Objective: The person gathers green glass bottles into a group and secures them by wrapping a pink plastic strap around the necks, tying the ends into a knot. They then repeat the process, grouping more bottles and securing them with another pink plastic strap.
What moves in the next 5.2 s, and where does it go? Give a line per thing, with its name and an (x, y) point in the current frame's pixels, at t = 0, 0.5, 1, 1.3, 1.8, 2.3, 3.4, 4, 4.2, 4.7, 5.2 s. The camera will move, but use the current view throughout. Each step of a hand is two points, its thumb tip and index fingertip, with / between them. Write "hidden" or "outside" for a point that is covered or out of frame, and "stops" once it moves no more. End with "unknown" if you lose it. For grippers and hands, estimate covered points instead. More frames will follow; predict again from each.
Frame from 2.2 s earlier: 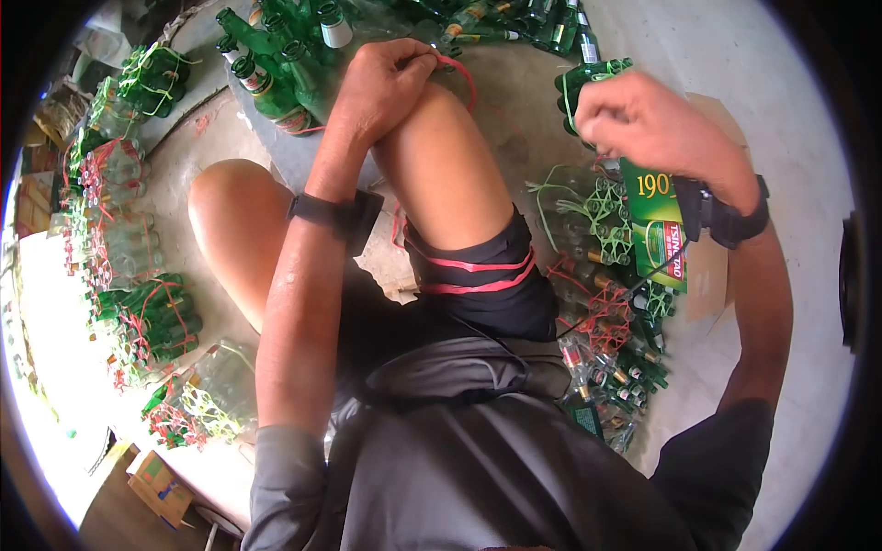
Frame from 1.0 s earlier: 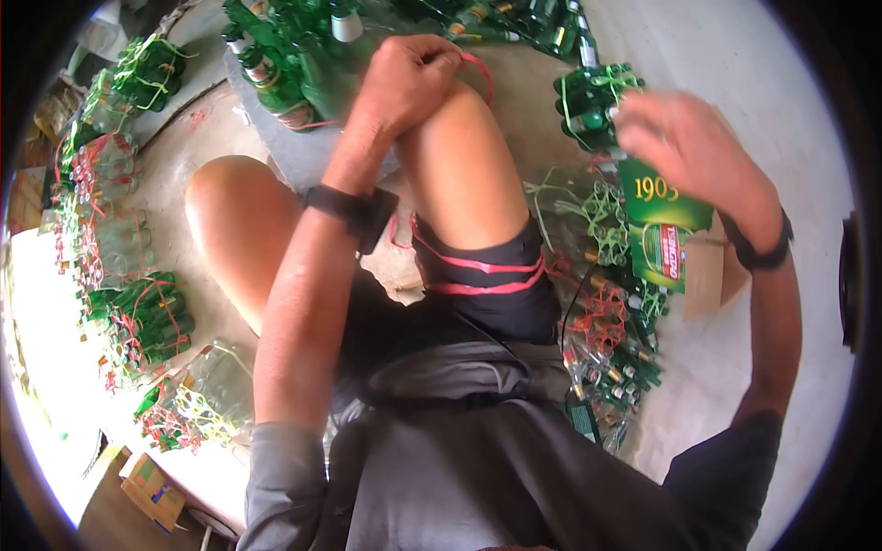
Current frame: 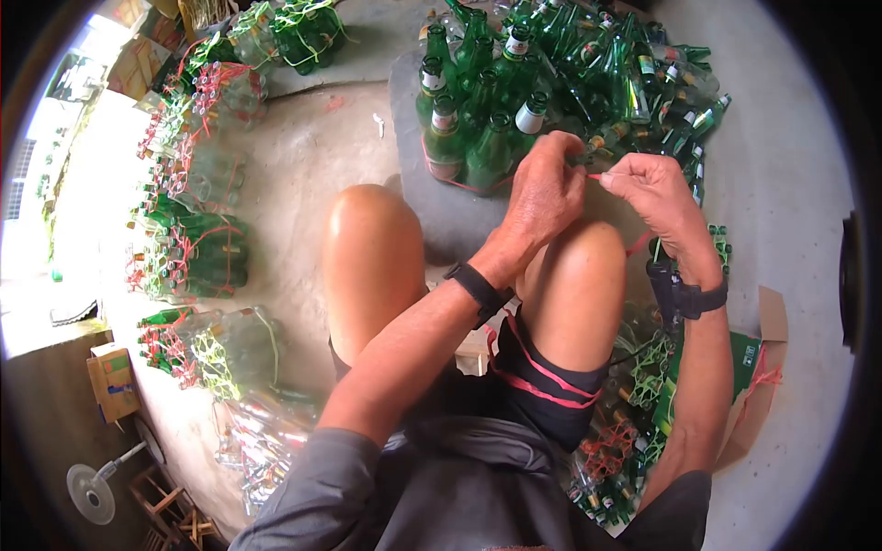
pink plastic strap: (595, 178) (556, 124) (532, 100) (533, 92) (555, 95) (552, 124) (541, 136) (579, 166) (595, 166) (600, 164) (585, 141)
left hand: (582, 170)/(578, 150) (557, 157)/(517, 108) (544, 122)/(523, 96) (541, 120)/(527, 99) (540, 120)/(527, 99) (544, 119)/(528, 97) (544, 179)/(549, 152) (537, 161)/(538, 158) (527, 156)/(533, 155) (509, 154)/(519, 147) (502, 156)/(515, 150)
right hand: (607, 176)/(614, 191) (569, 113)/(573, 125) (538, 78)/(541, 84) (540, 68)/(546, 76) (565, 87)/(573, 102) (563, 125)/(563, 127) (559, 175)/(561, 177) (640, 192)/(643, 197) (680, 191)/(685, 200) (718, 196)/(727, 211) (703, 159)/(703, 171)

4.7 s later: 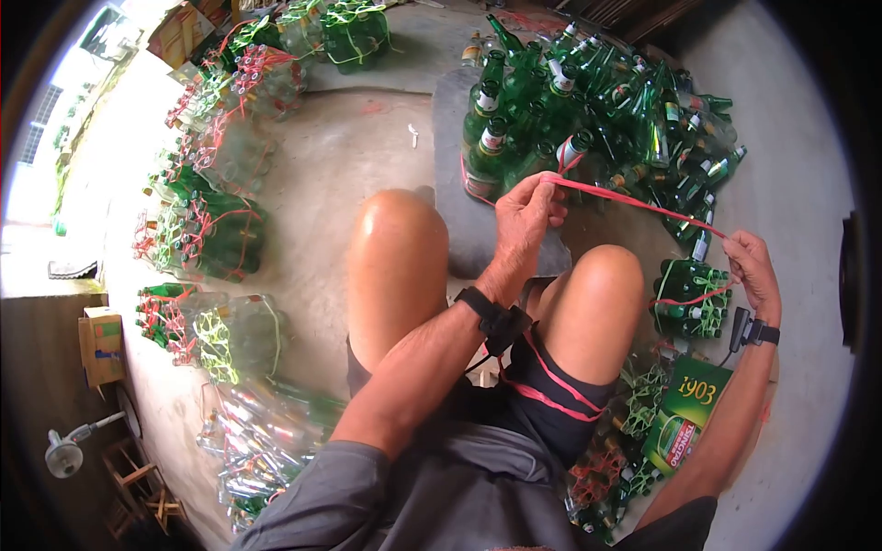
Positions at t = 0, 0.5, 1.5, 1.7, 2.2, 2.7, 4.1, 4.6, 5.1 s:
pink plastic strap: (627, 201) (616, 179) (486, 70) (478, 62) (474, 72) (484, 86) (499, 153) (519, 157) (522, 154)
left hand: (550, 181)/(558, 176) (544, 182)/(554, 179) (511, 158)/(533, 165) (510, 153)/(532, 164) (509, 150)/(531, 163) (510, 148)/(531, 161) (539, 169)/(529, 151) (543, 173)/(531, 162) (591, 204)/(579, 180)
right hand: (726, 240)/(733, 254) (717, 206)/(715, 217) (567, 44)/(570, 53) (541, 37)/(546, 42) (527, 38)/(540, 49) (546, 51)/(556, 63) (591, 115)/(583, 114) (589, 130)/(584, 135) (574, 131)/(572, 133)

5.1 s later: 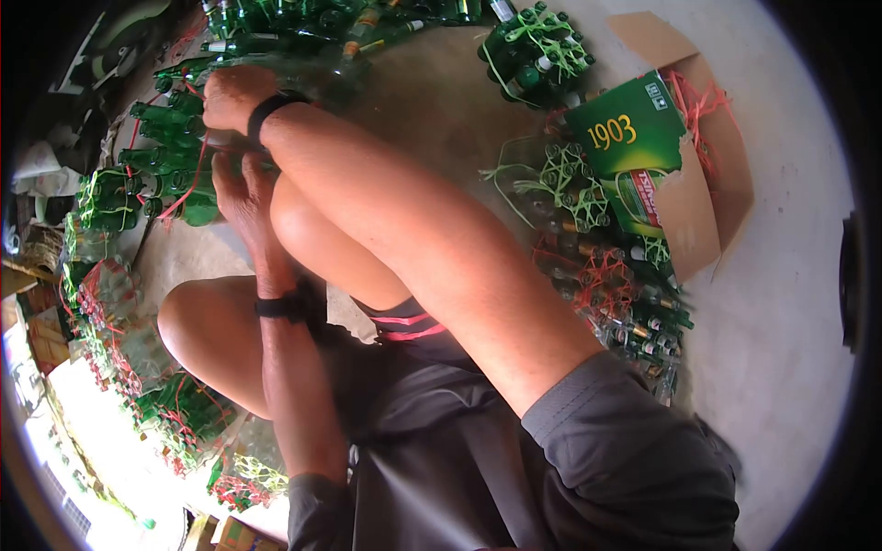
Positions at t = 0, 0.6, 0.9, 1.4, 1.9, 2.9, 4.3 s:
left hand: (251, 152)/(236, 143) (243, 132)/(227, 123) (232, 131)/(230, 133) (223, 135)/(201, 133) (218, 139)/(208, 134) (213, 138)/(199, 134) (213, 141)/(201, 131)
right hand: (210, 110)/(217, 108) (209, 124)/(215, 113) (208, 135)/(217, 122) (221, 106)/(224, 109) (219, 114)/(225, 115) (210, 135)/(230, 126) (187, 132)/(191, 121)

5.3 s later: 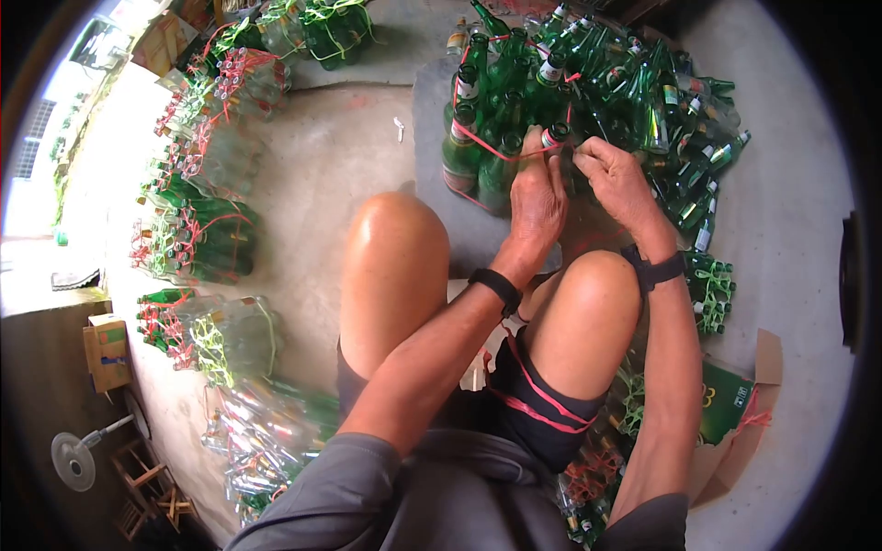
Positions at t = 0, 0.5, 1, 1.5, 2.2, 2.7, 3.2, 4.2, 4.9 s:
pink plastic strap: (489, 147) (490, 146) (493, 147) (488, 145) (489, 145) (493, 147) (532, 139) (531, 125) (510, 152)
left hand: (551, 156)/(541, 128) (545, 171)/(541, 158) (544, 173)/(553, 178) (523, 172)/(524, 189) (519, 169)/(521, 190) (521, 171)/(535, 189) (528, 168)/(545, 187) (538, 166)/(554, 189) (539, 165)/(556, 189)
right hand: (581, 156)/(583, 161) (572, 201)/(575, 211) (571, 227)/(570, 227) (544, 137)/(533, 137) (545, 145)/(539, 149) (529, 119)/(530, 116) (540, 96)/(543, 94) (553, 97)/(543, 79) (524, 112)/(502, 87)

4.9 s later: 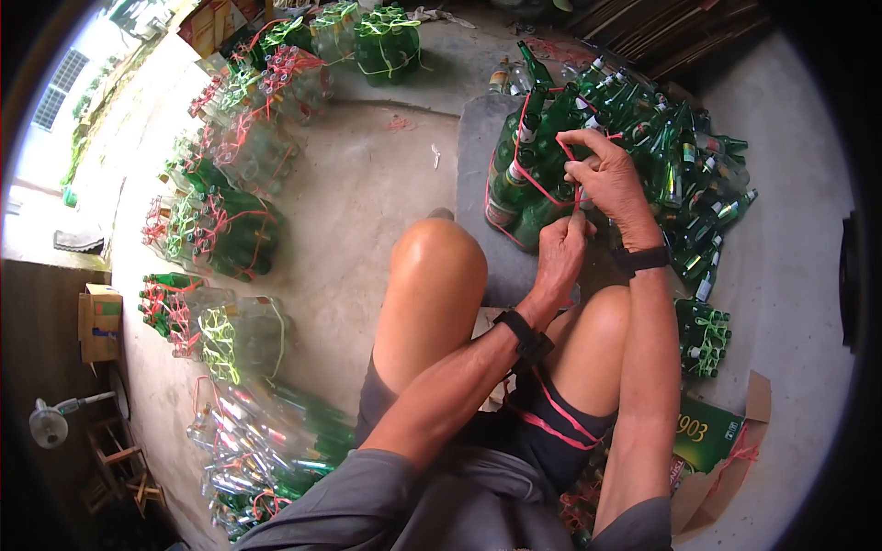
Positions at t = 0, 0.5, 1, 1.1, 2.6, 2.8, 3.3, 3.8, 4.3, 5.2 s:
pink plastic strap: (558, 197) (550, 196) (547, 194) (547, 195) (560, 197) (563, 194) (563, 191) (565, 191) (573, 176) (557, 167)
left hand: (580, 212)/(591, 234) (580, 213)/(592, 234) (566, 228)/(578, 237) (565, 227)/(576, 237) (564, 223)/(569, 225) (565, 225)/(569, 231) (562, 208)/(560, 220) (563, 215)/(560, 222) (564, 176)/(562, 180) (529, 174)/(525, 171)
right hand: (576, 163)/(561, 138) (575, 155)/(557, 138) (566, 156)/(557, 137) (570, 158)/(559, 136) (579, 192)/(574, 143) (578, 193)/(574, 141) (578, 198)/(573, 141) (576, 188)/(571, 141) (574, 186)/(573, 141) (571, 182)/(572, 143)

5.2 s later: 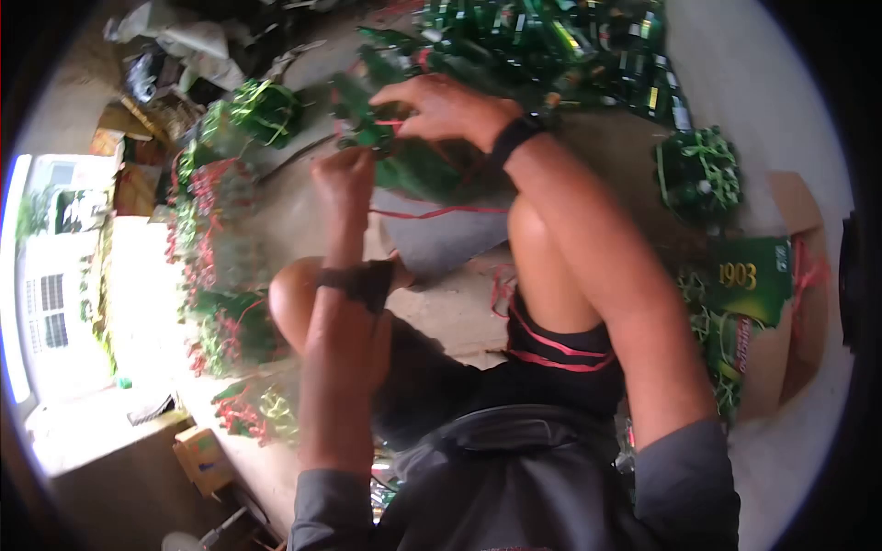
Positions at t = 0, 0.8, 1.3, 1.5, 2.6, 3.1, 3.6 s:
pink plastic strap: (386, 127) (384, 126) (387, 153) (381, 154) (386, 151) stops
left hand: (370, 151)/(370, 150) (371, 157)/(371, 151) (380, 167)/(380, 160) (382, 164)/(383, 159) (384, 152)/(395, 161) (385, 153)/(396, 156) (383, 152)/(392, 150)
right hand: (401, 130)/(377, 99) (397, 129)/(374, 98) (405, 129)/(374, 103) (386, 117)/(362, 116) (409, 138)/(387, 152) (392, 132)/(369, 138) (396, 112)/(392, 111)

